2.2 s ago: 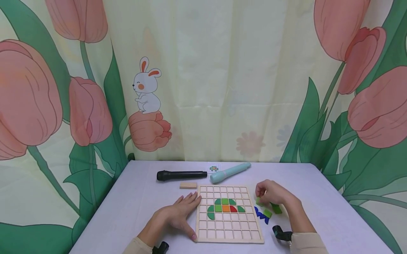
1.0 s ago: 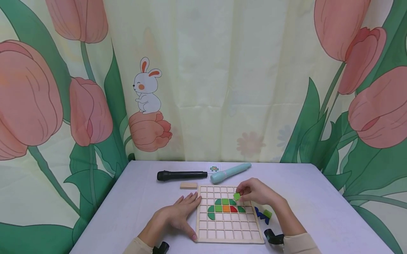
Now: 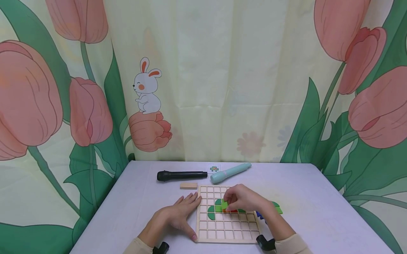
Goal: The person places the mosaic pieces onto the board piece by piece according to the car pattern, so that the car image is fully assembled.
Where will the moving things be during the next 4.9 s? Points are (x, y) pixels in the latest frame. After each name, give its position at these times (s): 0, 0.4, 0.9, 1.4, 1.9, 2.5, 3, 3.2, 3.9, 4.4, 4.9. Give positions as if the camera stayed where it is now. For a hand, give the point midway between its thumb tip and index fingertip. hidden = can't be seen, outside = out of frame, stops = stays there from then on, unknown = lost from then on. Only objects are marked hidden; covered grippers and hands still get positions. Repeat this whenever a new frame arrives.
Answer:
light green square tile: (225, 205) (220, 210) (219, 215) stops
right hand: (227, 208) (224, 213) (221, 218) (221, 219) (223, 212) (238, 196) (257, 200) (264, 205) (270, 214) (271, 213) (268, 211)

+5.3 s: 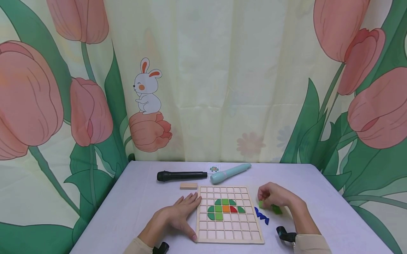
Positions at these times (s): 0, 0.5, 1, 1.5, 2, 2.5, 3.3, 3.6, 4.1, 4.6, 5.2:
light green square tile: (261, 204) (252, 196) (243, 196) (235, 200) (229, 207) (228, 211) (227, 217) stops
right hand: (263, 205) (253, 196) (245, 197) (238, 202) (233, 211) (230, 215) (230, 219) (229, 219) (230, 219) (231, 211) (248, 195)

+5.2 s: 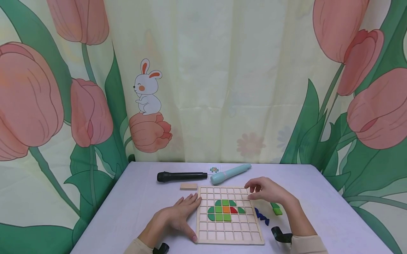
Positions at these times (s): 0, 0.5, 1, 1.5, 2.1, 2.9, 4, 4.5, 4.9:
light green square tile: (278, 211) (278, 211) (278, 211) (278, 211) (278, 211) (278, 211) (256, 201) (242, 207) (236, 213)
right hand: (249, 195) (259, 194) (268, 198) (277, 210) (279, 213) (279, 212) (259, 203) (247, 209) (240, 215)

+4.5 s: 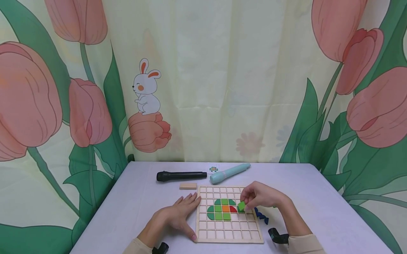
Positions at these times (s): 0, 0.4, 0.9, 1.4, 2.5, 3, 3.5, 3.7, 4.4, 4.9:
light green square tile: (242, 206) (236, 212) (234, 216) stops
right hand: (246, 208) (240, 214) (238, 218) (238, 218) (246, 195) (258, 196) (269, 203) (272, 206) (276, 207) (272, 204)

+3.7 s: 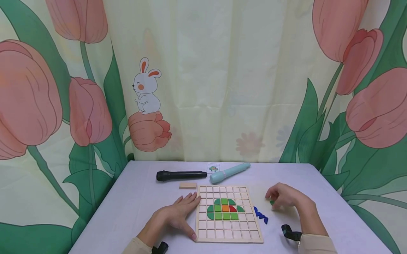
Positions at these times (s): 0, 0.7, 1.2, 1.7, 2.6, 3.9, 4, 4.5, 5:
dark green quarter-circle tile: (272, 202) (273, 204) (270, 202) (261, 196) (243, 212) (242, 215) stops
right hand: (272, 205) (276, 207) (272, 203) (260, 196) (246, 211) (244, 216) (244, 216) (243, 216) (246, 202)

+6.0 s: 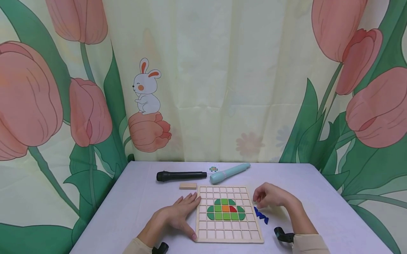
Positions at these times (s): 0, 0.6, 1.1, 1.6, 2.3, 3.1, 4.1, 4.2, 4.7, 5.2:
blue semicircle tile: (256, 210) (257, 209) (256, 209) (256, 207) (248, 201) (225, 211) (219, 225) stops
right hand: (259, 207) (258, 210) (259, 209) (259, 210) (249, 202) (229, 212) (223, 226) (223, 226) (224, 226) (232, 206)

